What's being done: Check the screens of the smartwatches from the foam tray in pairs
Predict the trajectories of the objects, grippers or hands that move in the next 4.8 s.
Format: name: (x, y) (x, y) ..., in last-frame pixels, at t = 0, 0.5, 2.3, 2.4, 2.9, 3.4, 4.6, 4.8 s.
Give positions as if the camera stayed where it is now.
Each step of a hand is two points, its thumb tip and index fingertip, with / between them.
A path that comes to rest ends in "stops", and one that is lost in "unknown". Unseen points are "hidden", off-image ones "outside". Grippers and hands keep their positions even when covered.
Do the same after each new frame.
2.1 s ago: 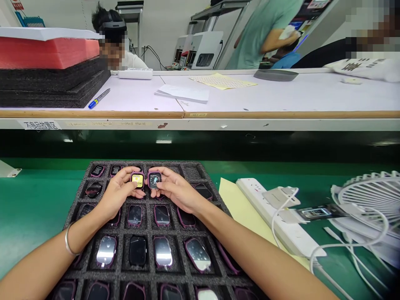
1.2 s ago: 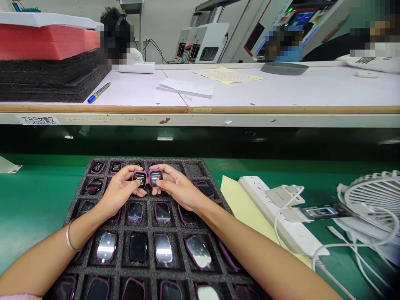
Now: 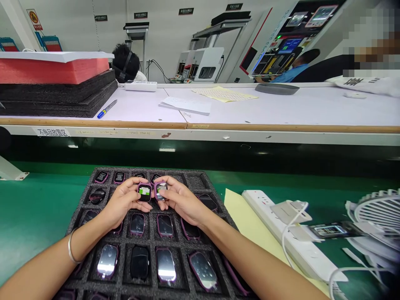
purple smartwatch: (144, 193) (144, 193) (140, 187) (140, 182) (140, 188) (143, 187) stops
purple smartwatch: (161, 191) (160, 192) (193, 260) (172, 192) (159, 189) stops
left hand: (145, 195)/(147, 183) (146, 189)/(146, 183) (152, 203)/(145, 169) (151, 194)/(143, 171) (148, 197)/(144, 179) (143, 184)/(144, 175) (145, 192)/(144, 173) (147, 194)/(145, 174)
right hand: (156, 189)/(154, 184) (157, 194)/(154, 184) (186, 248)/(172, 211) (173, 212)/(166, 182) (157, 187)/(155, 179) (161, 179)/(157, 177) (161, 196)/(156, 179) (161, 196)/(156, 179)

